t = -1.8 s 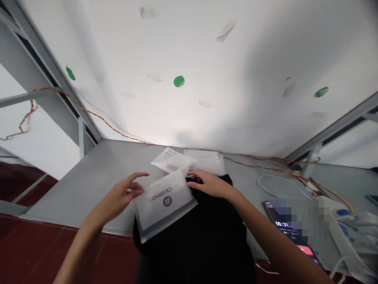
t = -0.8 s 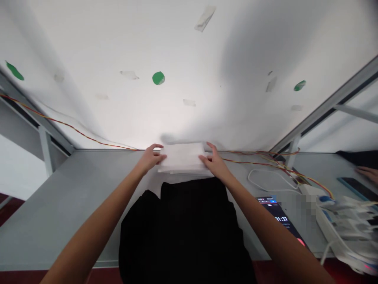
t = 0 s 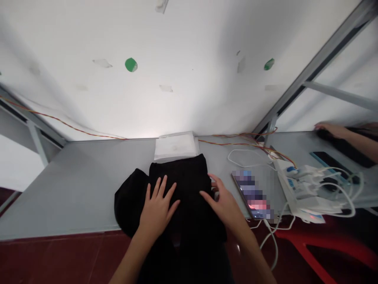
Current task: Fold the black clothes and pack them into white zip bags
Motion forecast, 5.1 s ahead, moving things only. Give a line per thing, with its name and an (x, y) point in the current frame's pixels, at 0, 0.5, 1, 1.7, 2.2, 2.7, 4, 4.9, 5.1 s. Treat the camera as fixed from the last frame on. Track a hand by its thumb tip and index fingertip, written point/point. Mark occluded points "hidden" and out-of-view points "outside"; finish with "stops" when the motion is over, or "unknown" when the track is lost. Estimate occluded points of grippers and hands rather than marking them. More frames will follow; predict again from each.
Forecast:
black cloth garment: (184, 193) (188, 197) (180, 195) (183, 196) (182, 196) (177, 193) stops
left hand: (177, 200)/(177, 184) (197, 194)/(193, 195) (159, 198)/(150, 186) (163, 226)/(164, 216) (161, 178)/(163, 173) (165, 198)/(161, 179) (165, 198)/(161, 180) unknown
right hand: (202, 192)/(207, 175) (204, 188)/(203, 175) (197, 197)/(196, 185) (215, 222)/(208, 212) (205, 185)/(196, 173) (179, 201)/(183, 178) (181, 200)/(185, 180) unknown

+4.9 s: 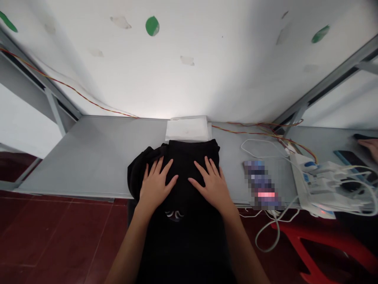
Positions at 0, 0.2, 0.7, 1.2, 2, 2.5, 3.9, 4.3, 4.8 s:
black cloth garment: (183, 175) (183, 175) (187, 176) (185, 183) (179, 182) (181, 176) (193, 172) (204, 179) (191, 182)

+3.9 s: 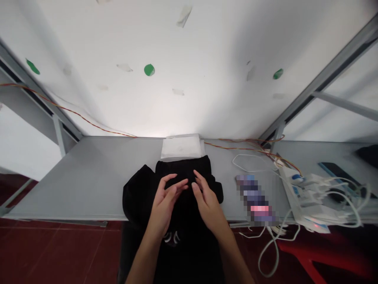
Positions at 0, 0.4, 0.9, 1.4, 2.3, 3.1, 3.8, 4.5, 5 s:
white zip bag with ROCKBROS logo: (181, 147) (181, 147) (181, 147) (180, 146) (174, 182) (169, 182) (175, 177) (168, 180) (175, 185)
black cloth garment: (189, 189) (200, 197) (188, 200) (195, 200) (208, 199) (196, 193) (186, 191) (177, 188) (178, 189)
left hand: (178, 184)/(176, 176) (189, 189)/(195, 184) (164, 188)/(167, 177) (172, 157)/(171, 155) (182, 197)/(182, 202) (181, 197)/(182, 201) (175, 195)/(175, 197) (175, 200)/(177, 203) (159, 210)/(163, 200)
right hand: (193, 185)/(193, 171) (212, 187)/(210, 174) (192, 186)/(188, 176) (193, 153)/(191, 154) (206, 192)/(207, 176) (194, 194)/(188, 178) (182, 194)/(182, 178) (167, 186)/(168, 177) (180, 194)/(182, 182)

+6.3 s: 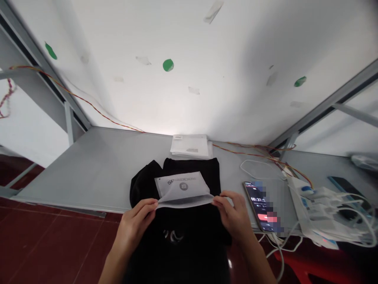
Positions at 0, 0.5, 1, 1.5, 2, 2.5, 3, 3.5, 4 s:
white zip bag with ROCKBROS logo: (184, 190) (181, 195) (183, 195) (188, 195) (157, 149) (152, 142) stops
black cloth garment: (184, 193) (184, 196) (183, 198) (188, 198) (157, 151) (153, 142) stops
black cloth garment: hidden hidden (193, 219) (193, 219) (193, 219) (188, 194) (193, 203) (188, 212) (187, 205)
left hand: (150, 211)/(156, 209) (182, 200)/(182, 182) (163, 196)/(159, 184) (165, 187)/(168, 175) (133, 142)/(133, 136) (173, 164)/(174, 161) (164, 182)/(170, 179) (148, 223)/(163, 209) (154, 184)/(153, 180)
right hand: (217, 201)/(214, 200) (183, 200)/(179, 182) (199, 192)/(204, 181) (198, 187)/(203, 177) (171, 150)/(173, 141) (210, 172)/(212, 165) (225, 192)/(218, 190) (221, 238)/(210, 212) (218, 190)/(218, 187)

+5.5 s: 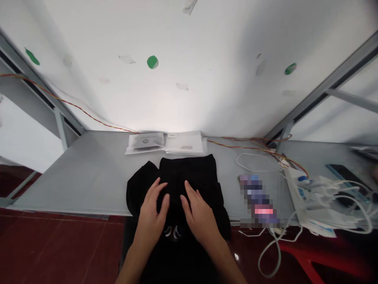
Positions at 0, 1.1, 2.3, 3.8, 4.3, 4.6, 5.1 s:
white zip bag with barcode label: (184, 143) (184, 143) (191, 158) (173, 180) (171, 182) (172, 180) (163, 186)
black cloth garment: (180, 201) (186, 198) (201, 203) (195, 213) (202, 220) (187, 211) (185, 195)
left hand: (171, 199)/(170, 185) (174, 201)/(176, 183) (180, 170)/(179, 168) (175, 195)/(176, 200) (173, 201)/(175, 204) (168, 194)/(170, 200) (174, 202)/(175, 206)
right hand: (185, 198)/(184, 180) (196, 198)/(191, 181) (208, 161)/(204, 149) (191, 213)/(180, 198) (200, 202)/(186, 186) (187, 209)/(175, 194) (182, 198)/(176, 182)

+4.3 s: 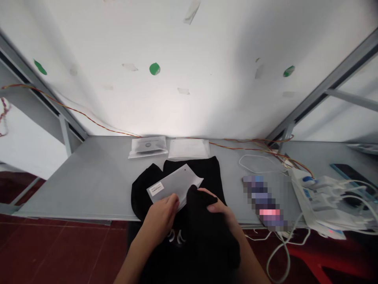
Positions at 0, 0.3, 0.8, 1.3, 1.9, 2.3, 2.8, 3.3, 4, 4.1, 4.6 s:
white zip bag with barcode label: (175, 185) (175, 183) (167, 189) (170, 183) (173, 184) (176, 185) (183, 185) (188, 189) (176, 196) (178, 201) (176, 205)
black cloth garment: (208, 223) (192, 214) (189, 198) (184, 192) (175, 185) (176, 187) (182, 188) (188, 189) (176, 198) (177, 206) (175, 206)
left hand: (177, 204)/(180, 208) (172, 198)/(174, 203) (178, 206)/(180, 210) (175, 202)/(176, 207) (180, 207)/(183, 210) (168, 205)/(169, 196) (169, 207)/(171, 205) (164, 200)/(166, 200) (146, 212)/(149, 216) (150, 218)/(152, 218) (173, 206)/(173, 188)
right hand: (205, 205)/(190, 189) (192, 212)/(179, 198) (186, 201)/(180, 185) (179, 196)/(183, 178) (179, 180)/(176, 181) (181, 188)/(183, 175) (180, 193)/(185, 176) (199, 198)/(196, 191) (210, 198)/(205, 199) (211, 206)/(206, 203) (178, 207)/(176, 186)

